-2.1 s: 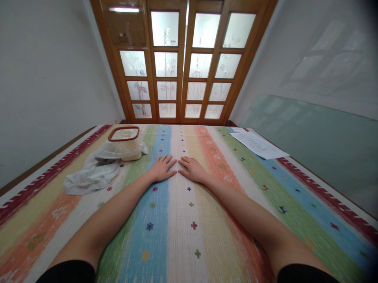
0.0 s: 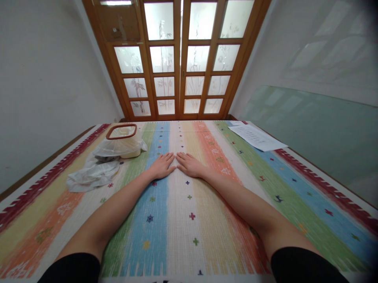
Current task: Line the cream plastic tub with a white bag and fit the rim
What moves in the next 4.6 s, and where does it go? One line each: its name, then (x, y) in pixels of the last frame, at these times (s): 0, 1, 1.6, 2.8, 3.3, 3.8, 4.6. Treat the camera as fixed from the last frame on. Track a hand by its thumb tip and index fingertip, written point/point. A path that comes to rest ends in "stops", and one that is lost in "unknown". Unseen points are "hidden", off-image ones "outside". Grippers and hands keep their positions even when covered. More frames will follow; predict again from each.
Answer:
cream plastic tub: (125, 145) (125, 145) (125, 145) (125, 145) (125, 145) (131, 142) (173, 137)
brown plastic rim: (121, 132) (121, 132) (121, 132) (121, 132) (121, 132) (129, 131) (176, 126)
translucent white liner bag: (120, 147) (120, 147) (120, 147) (120, 147) (120, 147) (126, 145) (166, 139)
crumpled white plastic bag: (92, 176) (92, 176) (92, 176) (92, 176) (92, 176) (111, 165) (130, 153)
grey and white bundle of bags: (105, 159) (105, 159) (105, 159) (105, 159) (105, 159) (125, 152) (151, 143)
left hand: (176, 168)/(175, 156) (175, 167)/(175, 156) (175, 169)/(175, 157) (144, 134)/(148, 133) unknown
right hand: (177, 167)/(175, 157) (177, 166)/(175, 156) (177, 168)/(175, 157) (180, 159)/(178, 160) (176, 160)/(173, 155) (136, 141)/(136, 131) (183, 135)/(184, 131)

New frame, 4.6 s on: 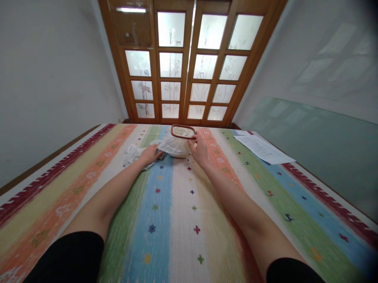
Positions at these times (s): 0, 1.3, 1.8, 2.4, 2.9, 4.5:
cream plastic tub: (181, 143) (183, 146) (183, 146) (183, 147) (183, 151) hidden
brown plastic rim: (184, 132) (182, 133) (183, 134) (184, 135) (184, 138) (191, 122)
translucent white liner bag: (175, 145) (180, 147) (181, 148) (181, 151) (183, 154) hidden
crumpled white plastic bag: (135, 156) (140, 144) stops
left hand: (162, 152)/(162, 148) (155, 148)/(159, 142) (173, 158)/(171, 146) (171, 159)/(173, 147) (179, 159)/(175, 143) unknown
right hand: (190, 141)/(191, 137) (188, 140)/(189, 139) (189, 140)/(190, 136) (182, 141)/(183, 143) (179, 147)/(181, 148) (191, 132)/(190, 133)

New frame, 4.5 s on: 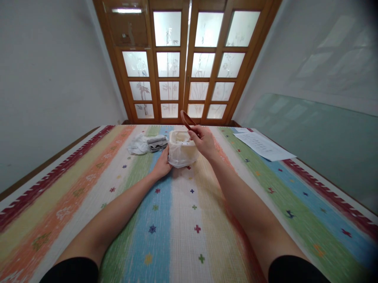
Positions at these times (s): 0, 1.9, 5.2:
brown plastic rim: (188, 122) (136, 146) (134, 151)
translucent white liner bag: hidden (178, 153) (184, 140)
right hand: (189, 132)/(188, 133) (184, 141)/(185, 138) unknown

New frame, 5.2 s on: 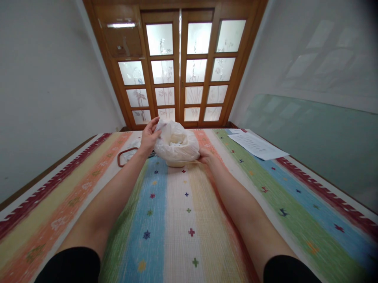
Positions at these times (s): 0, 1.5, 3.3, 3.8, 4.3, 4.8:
translucent white liner bag: (177, 144) (166, 146) (174, 160) (174, 158) (169, 157) (170, 156)
left hand: (164, 130)/(159, 118) (157, 145)/(157, 139) unknown

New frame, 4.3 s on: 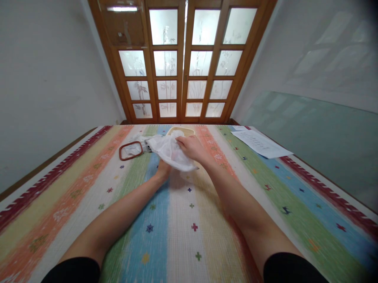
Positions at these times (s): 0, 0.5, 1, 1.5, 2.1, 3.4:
translucent white liner bag: (172, 152) (174, 151) (175, 149) (175, 143) (174, 148) (170, 149)
left hand: (178, 154)/(175, 146) (168, 149)/(174, 146) (173, 148)/(179, 146) (180, 151)/(182, 155) (183, 153)/(183, 151) (193, 162)/(187, 153)
right hand: (178, 142)/(176, 141) (185, 137)/(179, 138) (190, 143)/(183, 136) (185, 140)/(177, 141) (182, 142)/(177, 137) (179, 147)/(174, 139)

